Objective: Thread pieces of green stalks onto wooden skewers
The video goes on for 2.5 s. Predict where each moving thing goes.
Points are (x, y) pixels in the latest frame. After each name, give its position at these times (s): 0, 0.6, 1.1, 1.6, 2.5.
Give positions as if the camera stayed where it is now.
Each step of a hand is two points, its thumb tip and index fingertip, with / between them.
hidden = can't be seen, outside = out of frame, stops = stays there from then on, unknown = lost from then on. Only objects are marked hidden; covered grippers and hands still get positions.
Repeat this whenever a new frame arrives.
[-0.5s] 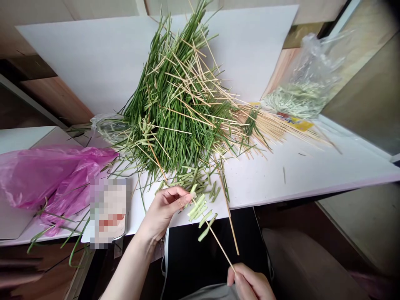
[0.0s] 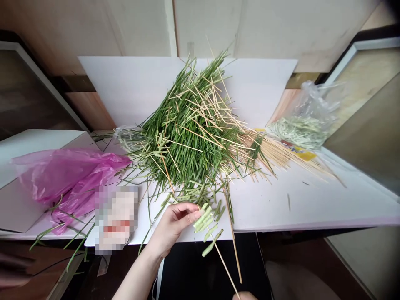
wooden skewer threaded with green stalk pieces: (212, 238) (147, 148) (138, 151) (134, 139) (145, 152)
left hand: (203, 212)/(202, 214) (163, 202)/(175, 211) (158, 207)/(171, 216) (158, 205)/(170, 215) (159, 201)/(173, 208)

